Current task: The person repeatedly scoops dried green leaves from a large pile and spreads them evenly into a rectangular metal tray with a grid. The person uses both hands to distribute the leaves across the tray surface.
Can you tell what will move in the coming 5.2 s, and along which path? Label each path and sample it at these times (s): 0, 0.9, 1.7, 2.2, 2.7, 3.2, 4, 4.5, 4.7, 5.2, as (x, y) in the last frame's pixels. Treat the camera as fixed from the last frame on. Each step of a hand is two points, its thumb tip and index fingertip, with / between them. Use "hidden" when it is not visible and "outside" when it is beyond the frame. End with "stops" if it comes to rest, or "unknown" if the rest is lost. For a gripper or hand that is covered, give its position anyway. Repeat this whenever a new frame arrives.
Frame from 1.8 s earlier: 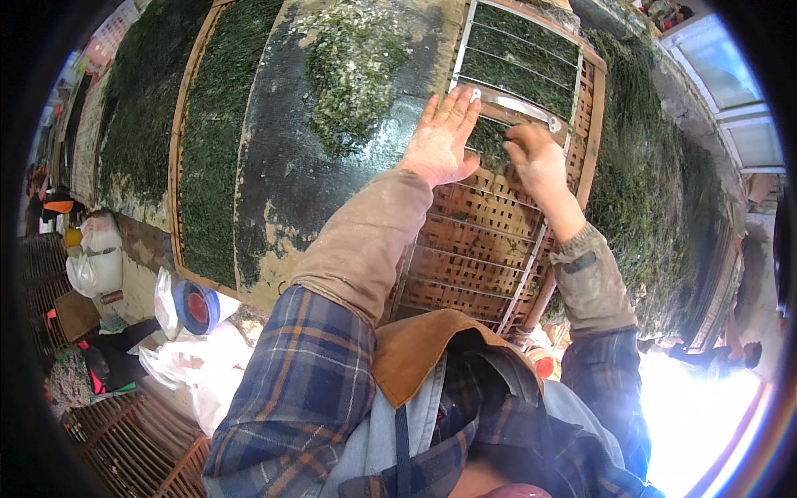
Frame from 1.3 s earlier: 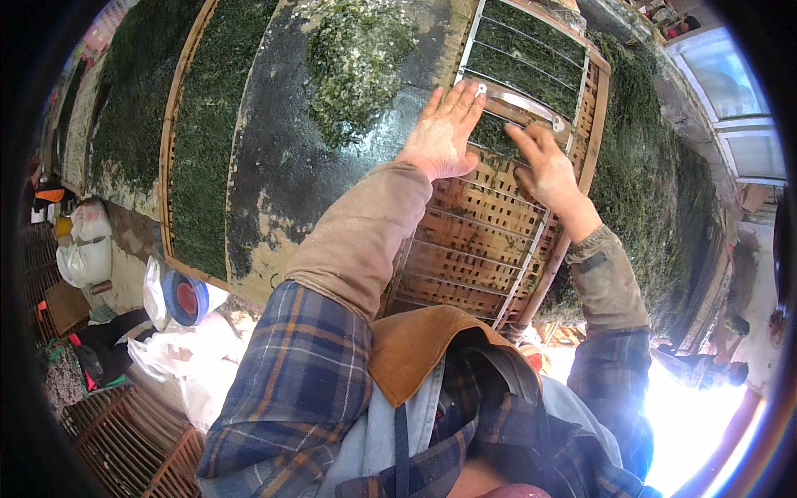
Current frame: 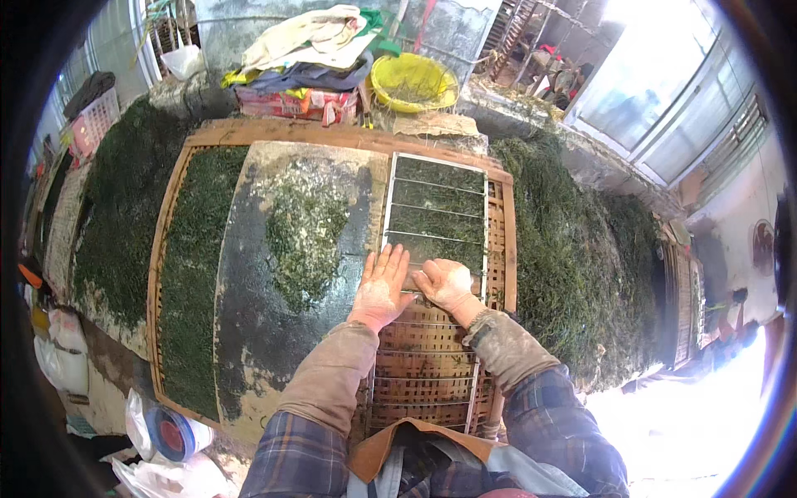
bunch of green leaf strands: hidden hidden (620, 254) (579, 295) (674, 210) (681, 272) (599, 319) (644, 298) (673, 274) (679, 285)
left hand: (411, 295)/(405, 250) (450, 285)/(441, 248) (606, 258)/(625, 235) (569, 300)/(579, 282) (704, 171)/(709, 149) (687, 250)/(686, 216) (511, 337)/(511, 317) (611, 311)/(615, 299) (559, 322)/(559, 315) (635, 327)/(631, 305)
right hand: (415, 274)/(430, 276) (556, 368)/(568, 357) (552, 366)/(567, 353) (551, 366)/(565, 354) (552, 362)/(560, 349) (686, 296)/(657, 270) (612, 288)/(607, 296) (671, 266)/(669, 281) (727, 232)/(725, 243) (713, 233)/(708, 243)

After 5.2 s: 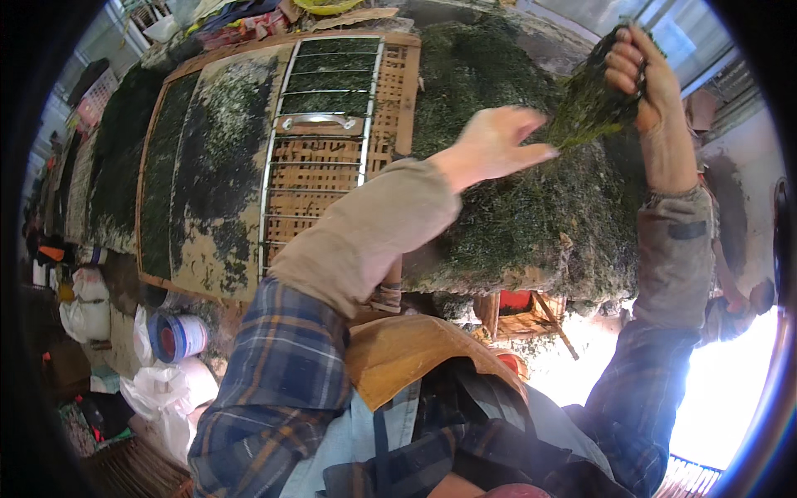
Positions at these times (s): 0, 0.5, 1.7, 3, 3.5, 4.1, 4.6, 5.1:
bunch of green leaf strands: (598, 95) (556, 143) (356, 211) (351, 158) stops
left hand: (546, 161)/(535, 131) (457, 262)/(450, 265) (288, 213)/(300, 199) (293, 172)/(306, 149) (284, 158)/(287, 134) stops
right hand: (632, 24)/(628, 35) (597, 66)/(591, 78) (312, 177)/(312, 195) (356, 160)/(376, 161) (362, 151)/(369, 144) (228, 110)/(230, 98) (240, 98)/(241, 89) (225, 83)/(232, 75)

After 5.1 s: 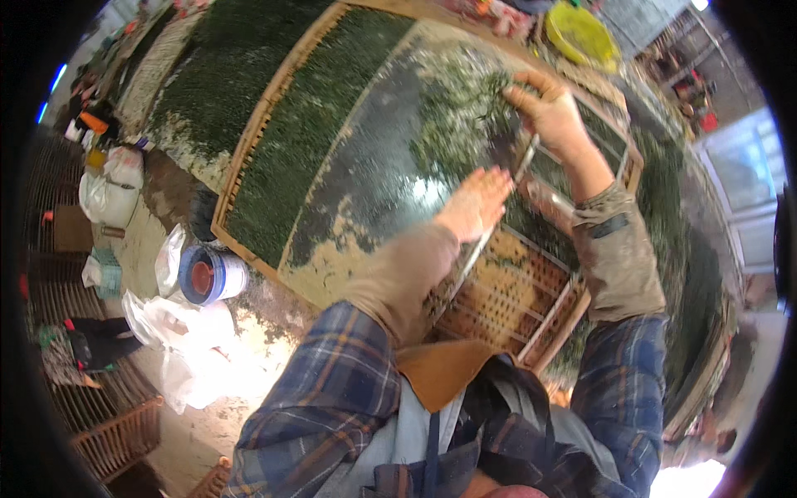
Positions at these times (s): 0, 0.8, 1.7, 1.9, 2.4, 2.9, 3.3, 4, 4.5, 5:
left hand: (501, 207)/(508, 182) (506, 227)/(514, 214) (481, 214)/(502, 170) (487, 209)/(498, 186) (533, 198)/(541, 196) (492, 230)/(513, 211) (520, 249)/(536, 230) (544, 260)/(552, 254) (511, 234)/(522, 190) (514, 237)/(525, 191)
right hand: (505, 94)/(508, 85) (561, 252)/(567, 241) (497, 235)/(509, 205) (484, 234)/(500, 205) (489, 233)/(492, 223) (528, 221)/(537, 218) (575, 271)/(592, 244) (595, 241)/(599, 229) (545, 272)/(560, 245) (553, 217)/(558, 204)

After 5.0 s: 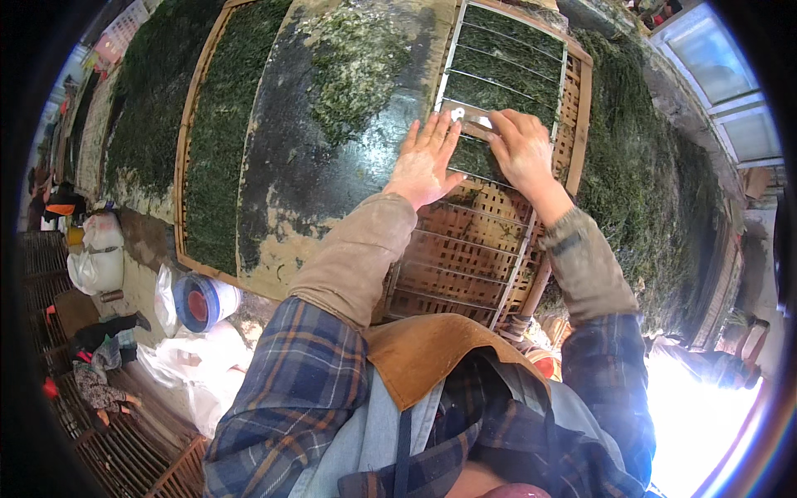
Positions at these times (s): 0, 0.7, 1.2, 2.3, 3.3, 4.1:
wooden press block with metal handle: (491, 127) (494, 163) stops
left hand: (461, 174)/(455, 121) (459, 175)/(461, 127) (459, 175)/(461, 128) (463, 172)/(463, 125) (496, 172)/(491, 132) (608, 174)/(600, 148)
right hand: (494, 140)/(496, 124) (527, 141)/(525, 128) (545, 153)/(542, 143) (494, 165)/(508, 137) (609, 278)/(624, 271) (605, 277)/(619, 272)

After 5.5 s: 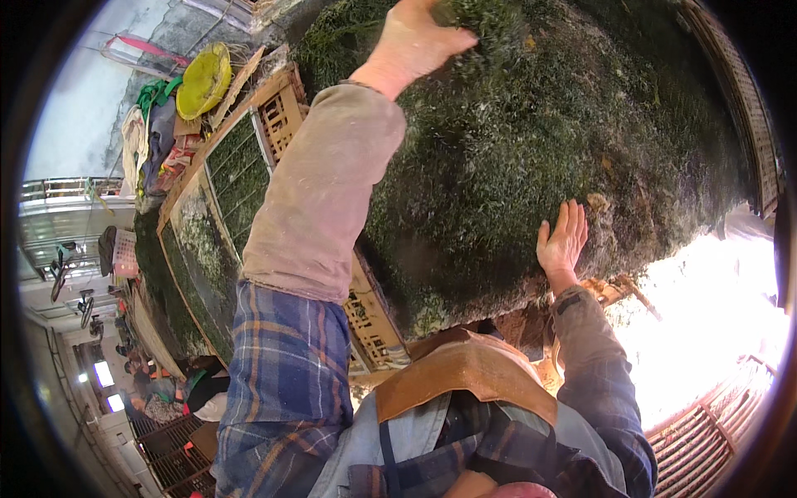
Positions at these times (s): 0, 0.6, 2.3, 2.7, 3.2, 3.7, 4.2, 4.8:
bunch of green leaf strands: (488, 27) (458, 103) (382, 100) (394, 162) (433, 198) (540, 125) (381, 63) (370, 268)
left hand: (465, 57)/(460, 22) (448, 127)/(443, 86) (327, 28)/outside (359, 117)/(362, 88) (465, 230)/(477, 186) (431, 207)/(441, 186) (224, 36)/outside (355, 179)/(344, 147)
right hand: (547, 223)/(567, 203) (546, 218)/(565, 199) (360, 112)/(334, 91) (382, 211)/(377, 213) (417, 98)/(423, 123) (535, 12)/(526, 28) (476, 19)/(443, 29) (330, 193)/(320, 190)

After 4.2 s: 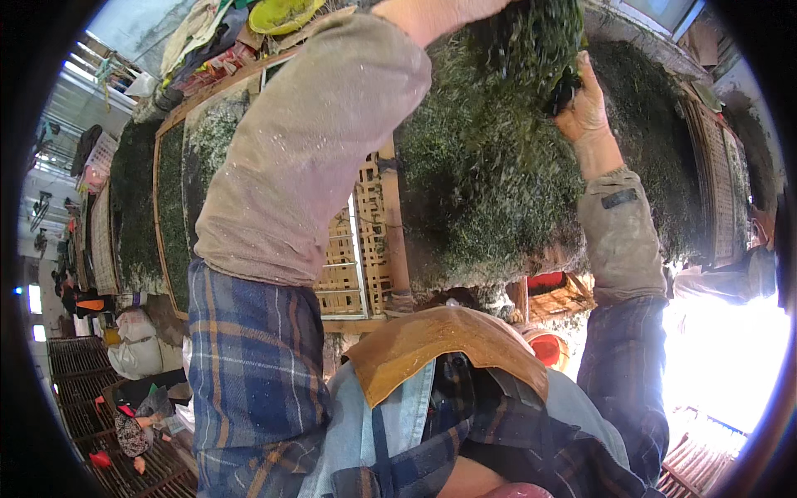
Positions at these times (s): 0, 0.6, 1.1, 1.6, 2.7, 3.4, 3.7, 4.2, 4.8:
bunch of green leaf strands: (538, 52) (492, 153) (529, 113) (551, 107) (480, 157) (327, 151) (184, 215) (247, 187) (302, 200)
left hand: outside (432, 124)/(427, 101) (513, 132)/(495, 117) (438, 216)/(439, 206) (436, 204)/(433, 203) (323, 261)/(339, 225) (157, 207)/(195, 191) (215, 175)/(220, 177) (190, 199)/(200, 218)
right hand: (579, 58)/(553, 54) (513, 88)/(488, 89) (538, 23)/(532, 43) (569, 1)/(568, 17) (519, 101)/(513, 119) (305, 67)/(311, 82) (177, 215)/(193, 219) (270, 192)/(282, 190) (328, 200)/(350, 191)

